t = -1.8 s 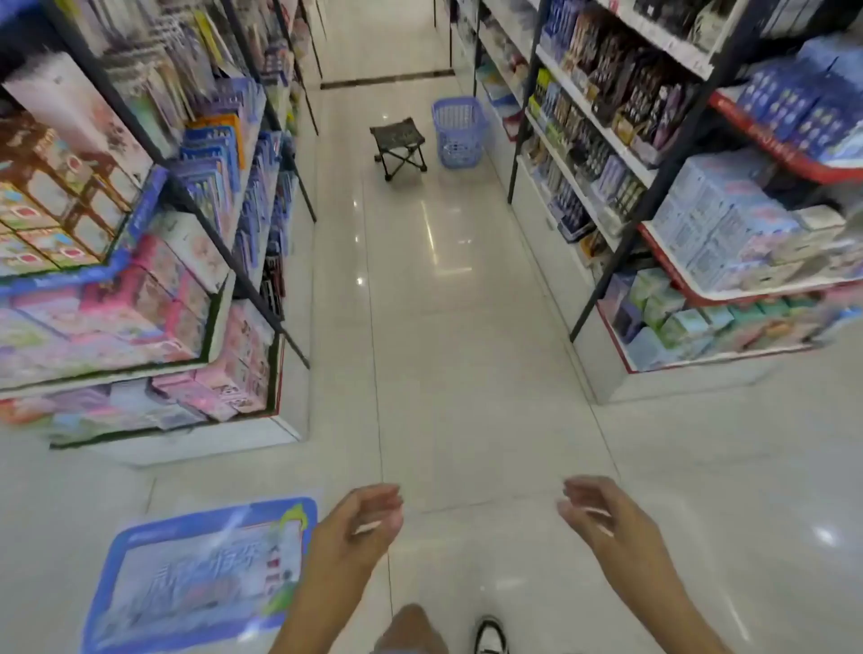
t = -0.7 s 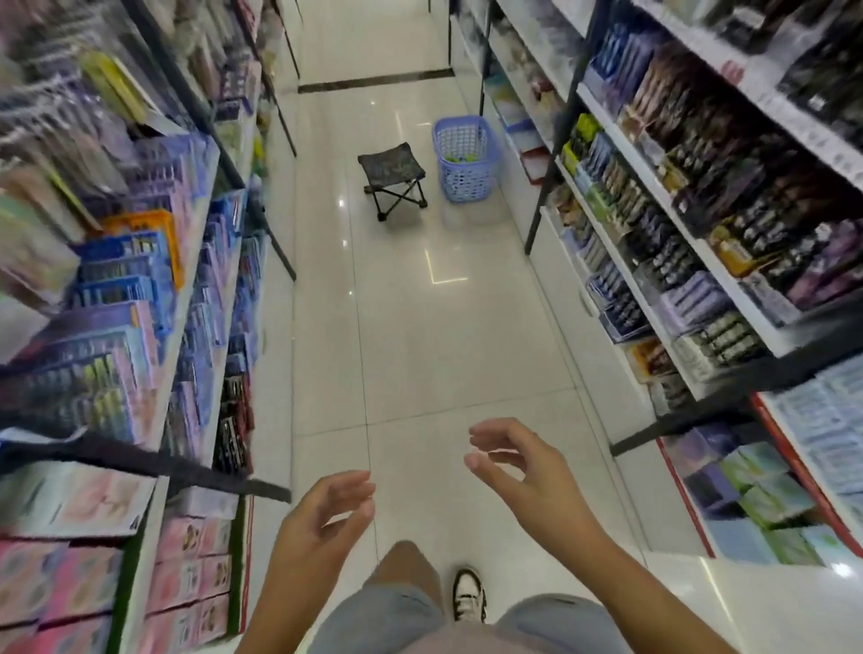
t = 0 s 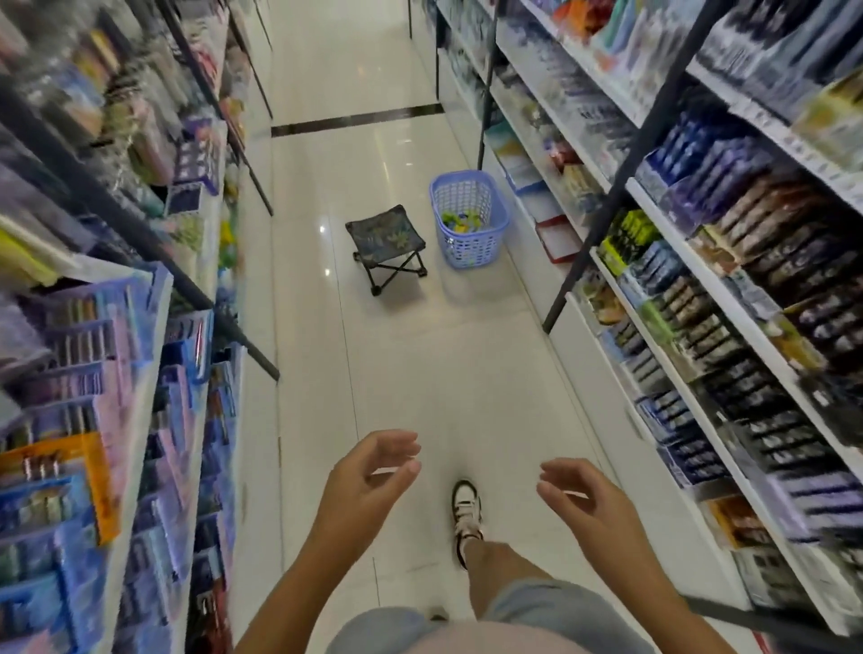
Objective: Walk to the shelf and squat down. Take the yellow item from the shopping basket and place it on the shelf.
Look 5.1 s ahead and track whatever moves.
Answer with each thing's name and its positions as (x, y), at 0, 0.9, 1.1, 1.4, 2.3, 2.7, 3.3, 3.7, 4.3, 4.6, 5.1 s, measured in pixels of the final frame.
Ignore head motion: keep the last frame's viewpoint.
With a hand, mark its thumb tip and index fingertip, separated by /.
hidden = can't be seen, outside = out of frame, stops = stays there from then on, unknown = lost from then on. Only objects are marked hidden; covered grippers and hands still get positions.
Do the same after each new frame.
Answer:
left hand: (416, 462)/(417, 440) (347, 131)/(350, 124) (358, 108)/(362, 104) (391, 69)/(393, 65) (458, 116)/(459, 120) (464, 196)/(468, 201) (475, 217)/(478, 217) (479, 226)/(486, 223) (478, 226)/(475, 229) (459, 228)/(460, 228) (483, 225)/(485, 225)
right hand: (536, 486)/(540, 472) (421, 188)/(419, 177) (414, 147)/(414, 138) (438, 60)/(440, 55) (474, 144)/(478, 151) (478, 212)/(481, 215) (481, 229)/(481, 234) (479, 232)/(488, 241) (477, 222)/(475, 229) (455, 225)/(459, 233) (489, 248)/(495, 251)

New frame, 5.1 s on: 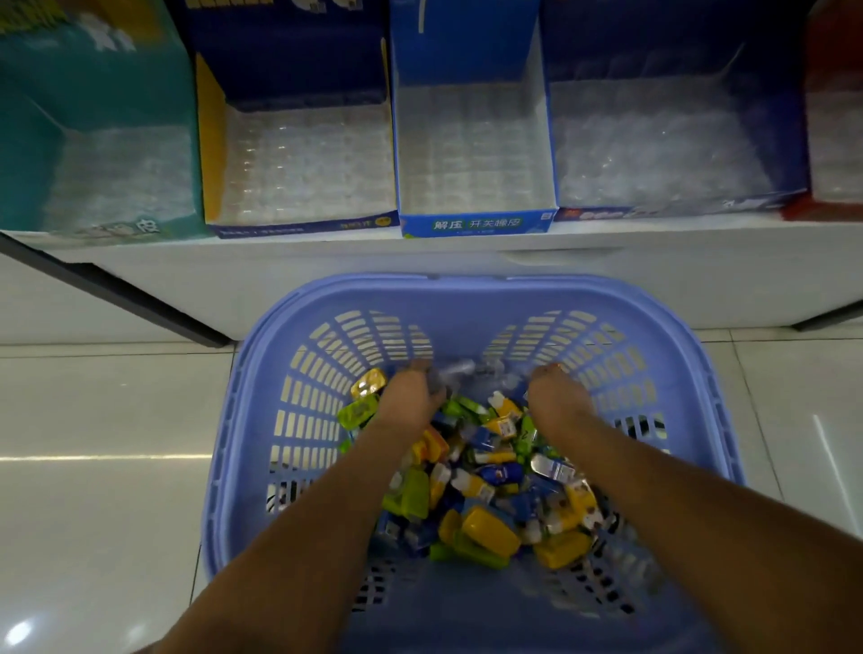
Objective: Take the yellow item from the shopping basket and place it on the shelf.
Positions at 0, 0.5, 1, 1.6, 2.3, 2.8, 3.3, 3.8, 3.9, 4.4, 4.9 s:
left hand: (443, 384)/(431, 374) (410, 468)/(388, 452) (411, 392)/(404, 367) (417, 400)/(396, 362) (407, 423)/(399, 425) (425, 405)/(404, 390) (411, 390)/(413, 409) (416, 406)/(411, 412) (426, 420)/(417, 432) (475, 494)/(456, 452) (415, 433)/(417, 443)
right hand: (546, 391)/(544, 374) (480, 389)/(494, 383) (463, 420)/(472, 399) (417, 411)/(437, 423) (433, 412)/(439, 398) (433, 410)/(438, 388) (419, 412)/(423, 414) (412, 448)/(404, 429) (424, 456)/(422, 453) (475, 428)/(471, 407) (506, 416)/(488, 412)

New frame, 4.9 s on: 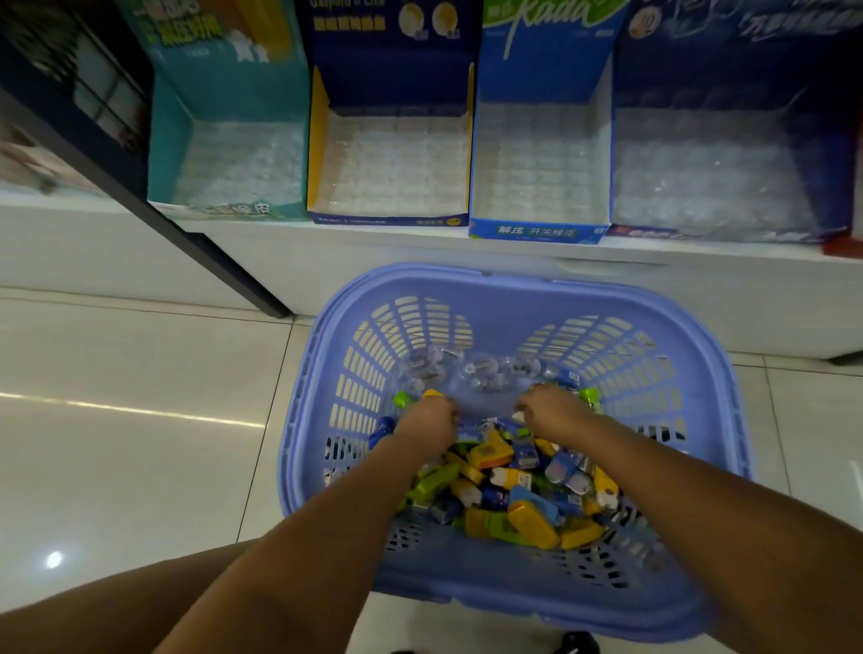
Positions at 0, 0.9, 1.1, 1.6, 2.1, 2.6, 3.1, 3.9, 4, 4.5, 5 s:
yellow eraser case: hidden (531, 406) (530, 388) (300, 115) (284, 109) (295, 107) (284, 95) stops
yellow eraser case: (433, 396) (436, 386) (436, 383) (237, 209) (257, 205) (258, 204) (207, 179) (283, 114) (288, 118) (281, 120) (280, 117)
yellow eraser case: hidden (466, 464) (466, 464) (466, 464) (466, 464) (466, 464) (466, 464) (466, 464) (466, 464) (466, 464) (462, 418)
green eraser case: hidden hidden hidden (419, 458) (419, 458) (419, 458) (419, 458) (419, 458) (419, 458) (419, 458) (411, 412)
left hand: (450, 414)/(450, 424) (429, 399)/(429, 392) (442, 379)/(421, 384) (228, 196)/(246, 206) (240, 188)/(255, 192) (245, 190)/(255, 188) (174, 164)/(194, 160) (316, 205)/(307, 202) (318, 206)/(306, 199) (297, 195)/(293, 164) (430, 460)/(422, 442)
right hand: (534, 410)/(517, 405) (530, 398)/(515, 400) (533, 360)/(516, 390) (302, 121)/(289, 74) (281, 96)/(283, 77) (293, 87)/(298, 73) (206, 159)/(230, 158) (275, 103)/(274, 83) (279, 108)/(281, 92) (281, 117)/(285, 78) (463, 454)/(486, 456)

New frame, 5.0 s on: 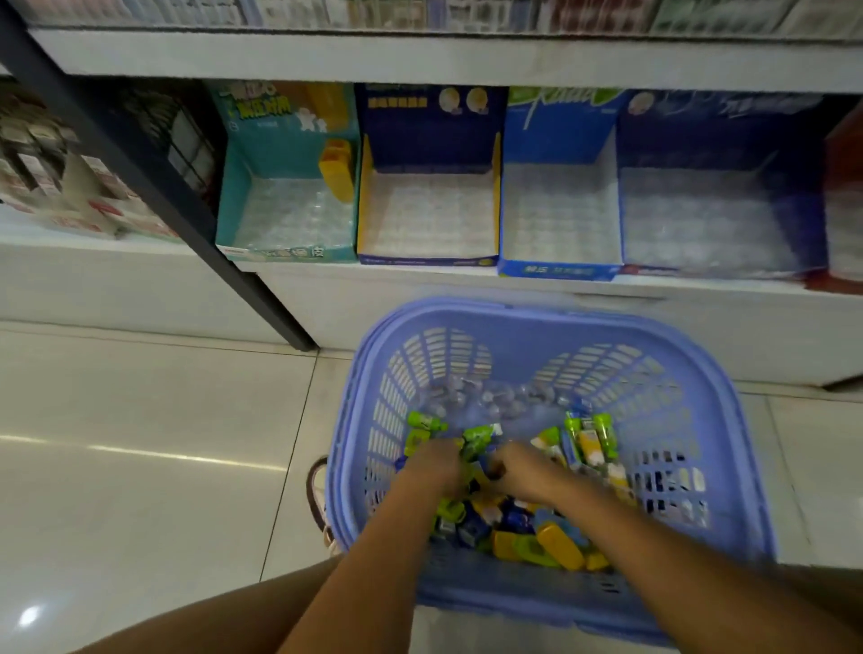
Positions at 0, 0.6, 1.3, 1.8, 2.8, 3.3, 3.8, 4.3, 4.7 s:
yellow eraser case: (490, 441) (490, 359) (336, 189) (339, 190) hidden hidden hidden (333, 183) (333, 183)
green eraser case: (444, 435) (438, 364) (267, 279) (279, 269) (247, 166) (262, 160) (257, 166) stops
yellow and white cartoon eraser: hidden hidden hidden hidden hidden hidden hidden (474, 507) (427, 452)
left hand: (457, 484)/(448, 467) (461, 341)/(472, 359) (244, 250)/(295, 260) (279, 278)/(286, 271) (251, 207)/(226, 178) (311, 254)/(290, 221) (309, 255)/(291, 223) (460, 401)/(461, 409) (474, 498)/(477, 487)
right hand: (489, 478)/(513, 478) (492, 361)/(469, 353) (336, 187)/(329, 167) (336, 181)/(331, 166) (249, 163)/(211, 137) (264, 152)/(252, 125) (238, 146)/(258, 138) (499, 439)/(497, 433) (549, 543)/(535, 516)

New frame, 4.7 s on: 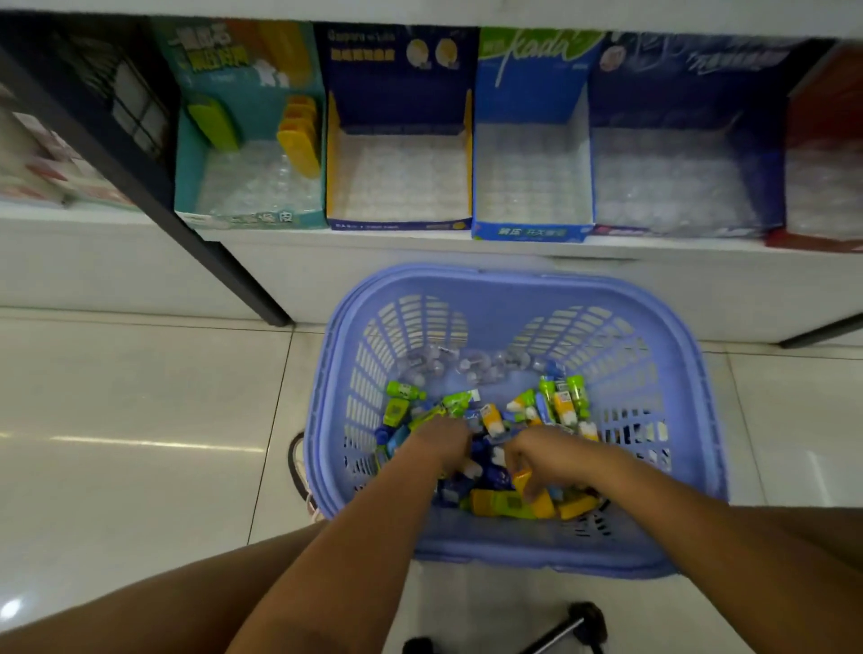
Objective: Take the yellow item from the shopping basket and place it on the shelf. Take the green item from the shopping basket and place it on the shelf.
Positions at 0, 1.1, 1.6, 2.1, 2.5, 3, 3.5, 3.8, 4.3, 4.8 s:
yellow eraser case: (533, 492) (283, 152) (293, 161) (298, 167) stops
yellow and white cartoon eraser: (406, 416) (225, 218) (237, 226) (309, 195) (408, 110) (356, 123) stops
green eraser case: hidden (427, 464) (427, 464) (427, 464) (427, 464) (427, 464) (427, 464) (427, 464) (427, 457) (399, 343)
green eraser case: hidden (427, 442) (427, 442) (427, 442) (427, 442) (427, 442) (427, 442) (407, 414) (359, 348) (281, 240)
left hand: (454, 460)/(457, 451) (235, 231)/(246, 227) (245, 236)/(252, 232) (322, 213)/(325, 195) (412, 225)/(393, 186) (411, 247)/(390, 196) (428, 352)/(432, 361) (419, 429)/(424, 443) (410, 403)/(402, 406) (279, 226)/(292, 236)
right hand: (525, 498)/(513, 474) (293, 150)/(285, 128) (287, 148)/(282, 136) (327, 184)/(316, 170) (416, 106)/(421, 89) (356, 109)/(358, 104) (453, 322)/(455, 320) (447, 467)/(452, 459) (449, 460)/(449, 462) (398, 347)/(377, 318)

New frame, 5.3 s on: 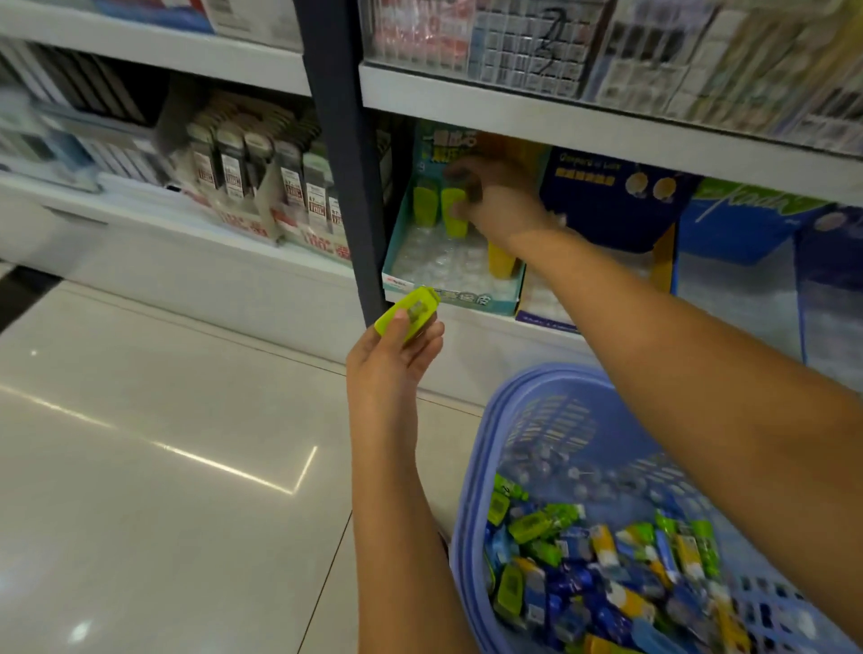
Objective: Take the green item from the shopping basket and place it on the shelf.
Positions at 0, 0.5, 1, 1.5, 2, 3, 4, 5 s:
green eraser case: (407, 313) (399, 322) (409, 307) (436, 232) (419, 209) hidden (427, 214) (427, 214)
yellow and white cartoon eraser: (603, 545) (603, 545) (603, 545) (603, 545) (603, 545) (603, 545) (604, 544) (566, 344)
yellow and white cartoon eraser: (630, 603) (630, 603) (630, 603) (630, 603) (630, 603) (630, 603) hidden (659, 352)
left hand: (404, 311)/(421, 299) (401, 323)/(412, 310) (400, 312)/(414, 301) (425, 245)/(440, 245) (459, 303)/(447, 270) (462, 304)/(446, 271) (597, 538)/(596, 520) (545, 319)/(596, 335)
right hand: (453, 208)/(446, 171) (463, 193)/(456, 182) (460, 186)/(461, 159) (428, 255)/(423, 219) (418, 200)/(418, 182) (417, 188)/(417, 193) (620, 594)/(645, 588) (643, 332)/(657, 330)

